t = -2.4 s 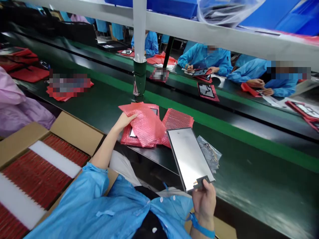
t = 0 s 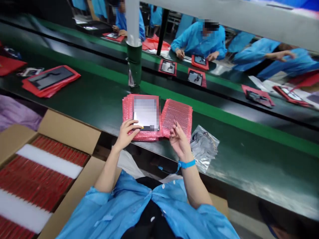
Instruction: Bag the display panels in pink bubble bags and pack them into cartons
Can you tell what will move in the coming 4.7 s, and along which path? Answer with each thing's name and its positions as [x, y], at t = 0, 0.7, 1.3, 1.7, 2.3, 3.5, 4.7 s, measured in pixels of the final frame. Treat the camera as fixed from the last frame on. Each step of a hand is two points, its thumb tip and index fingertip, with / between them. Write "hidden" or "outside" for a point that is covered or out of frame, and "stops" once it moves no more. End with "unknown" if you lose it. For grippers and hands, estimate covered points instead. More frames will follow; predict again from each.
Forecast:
black flex cable: [175, 123] [144, 117] [141, 115] [140, 114] [140, 113] [141, 113] hidden
pink bubble bag: [177, 118] [177, 118] [177, 118] [177, 118] [177, 118] [177, 118] [169, 140]
left hand: [139, 129]/[141, 128] [138, 129]/[138, 124] [138, 130]/[138, 123] [138, 129]/[137, 123] [138, 129]/[138, 123] [139, 129]/[141, 124] [160, 129]/[165, 133]
right hand: [175, 128]/[174, 124] [139, 123]/[146, 123] [139, 124]/[144, 126] [139, 124]/[144, 127] [140, 125]/[145, 127] [143, 135]/[140, 127] [180, 169]/[188, 157]

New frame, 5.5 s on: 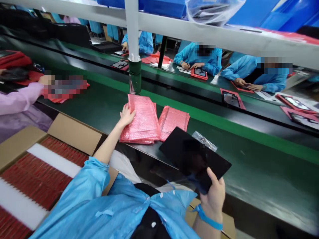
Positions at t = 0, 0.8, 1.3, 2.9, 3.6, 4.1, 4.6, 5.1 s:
display panel: [194, 159] [146, 118] [145, 116] [179, 108] [141, 118] stops
right hand: [205, 167]/[208, 165] [152, 134]/[147, 138] [133, 128]/[143, 118] [184, 123]/[174, 122] [144, 141]/[143, 153] [190, 166]/[195, 158] [193, 173]/[197, 166] [218, 179]/[213, 180]

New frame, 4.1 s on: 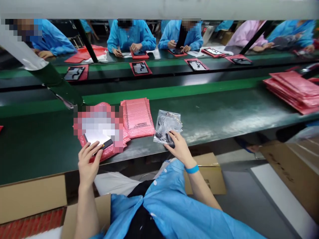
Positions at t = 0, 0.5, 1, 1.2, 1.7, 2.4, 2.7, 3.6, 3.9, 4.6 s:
black flex cable: hidden hidden [182, 140] [163, 138] [106, 133] [93, 133] [91, 134] [91, 133] [93, 132] [94, 131]
left hand: [101, 151]/[102, 145] [101, 150]/[101, 146] [101, 149]/[102, 146] [100, 149]/[102, 145] [100, 149]/[98, 145] [99, 149]/[93, 142] [99, 149]/[93, 141] [99, 149]/[94, 141] [99, 149]/[91, 140] [98, 149]/[99, 141]
right hand: [166, 142]/[167, 133] [171, 146]/[172, 139] [187, 140]/[186, 142] [177, 133]/[178, 133] [105, 133]/[110, 131] [91, 147]/[103, 141] [91, 147]/[101, 142] [94, 146]/[102, 143] [96, 146]/[103, 143] [110, 149]/[100, 146]

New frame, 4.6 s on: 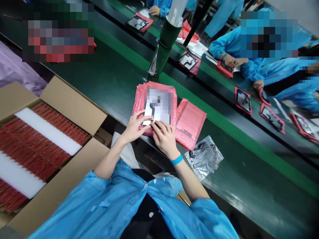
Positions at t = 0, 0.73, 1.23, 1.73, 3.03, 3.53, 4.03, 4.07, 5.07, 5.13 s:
pink bubble bag: [190, 123] [191, 124] [178, 153] [176, 114] [159, 113] stops
display panel: hidden hidden [172, 150] [173, 121] [161, 109] stops
left hand: [150, 125]/[153, 119] [150, 126]/[151, 119] [177, 132]/[183, 137] [188, 115]/[188, 118] [147, 110]/[148, 100] [153, 127]/[155, 125] [153, 127]/[152, 124] stops
right hand: [154, 132]/[150, 124] [190, 139]/[185, 136] [195, 172]/[196, 167] [187, 156]/[181, 152] [171, 132]/[161, 135] [203, 174]/[206, 169] [203, 170]/[199, 166] [202, 170]/[199, 166] [208, 168]/[202, 167] [210, 168]/[203, 167]

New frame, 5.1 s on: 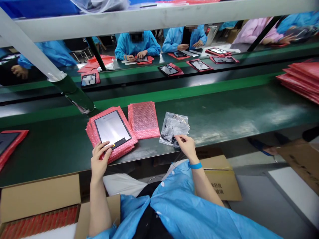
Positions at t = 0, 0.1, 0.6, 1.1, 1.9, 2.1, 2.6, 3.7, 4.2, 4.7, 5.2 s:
black flex cable: [174, 139] [174, 138] [149, 126] [112, 126] [105, 130] [105, 130] [105, 130] [107, 131] [107, 131] [107, 131] hidden
pink bubble bag: [144, 119] [144, 119] [144, 119] [144, 119] [144, 119] [144, 119] [144, 119] [144, 119] [144, 119] [143, 105] [124, 127]
left hand: [110, 149]/[112, 146] [110, 149]/[111, 146] [110, 147]/[112, 146] [109, 148]/[112, 145] [109, 148]/[107, 142] [109, 148]/[107, 142] [109, 148]/[107, 142] [109, 148]/[111, 141] [109, 148]/[111, 142] [114, 144]/[121, 135] [120, 134]/[122, 131]
right hand: [175, 136]/[175, 139] [175, 135]/[175, 138] [158, 131]/[159, 128] [105, 138]/[116, 136] [106, 145]/[113, 142] [106, 145]/[113, 142] [106, 145]/[113, 143] [118, 148]/[111, 147] [141, 136]/[140, 126] [158, 116]/[152, 115] [154, 141]/[152, 132]

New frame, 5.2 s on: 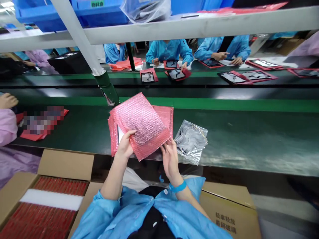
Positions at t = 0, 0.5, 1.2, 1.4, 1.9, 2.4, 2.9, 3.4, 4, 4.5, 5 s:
pink bubble bag: [141, 125] [127, 113] [138, 142] [136, 138] [122, 127] [131, 129] stops
display panel: [143, 128] [130, 117] [142, 144] [139, 140] [172, 152] [170, 164] [187, 153] [134, 115] [130, 124] stops
left hand: [136, 131]/[138, 128] [120, 118]/[125, 116] [124, 119]/[124, 120] [119, 108]/[119, 117] [116, 101]/[108, 103] [137, 106]/[131, 106] [128, 117]/[125, 114] [119, 129]/[120, 122] [122, 139]/[124, 134] [126, 140]/[128, 138] [126, 140]/[128, 138]
right hand: [166, 146]/[167, 136] [148, 142]/[147, 140] [160, 143]/[158, 141] [161, 144]/[157, 143] [191, 147]/[190, 147] [186, 154]/[184, 154] [205, 148]/[204, 147] [132, 134]/[126, 128] [164, 142]/[161, 136] [181, 149]/[182, 142] [181, 142]/[181, 143]

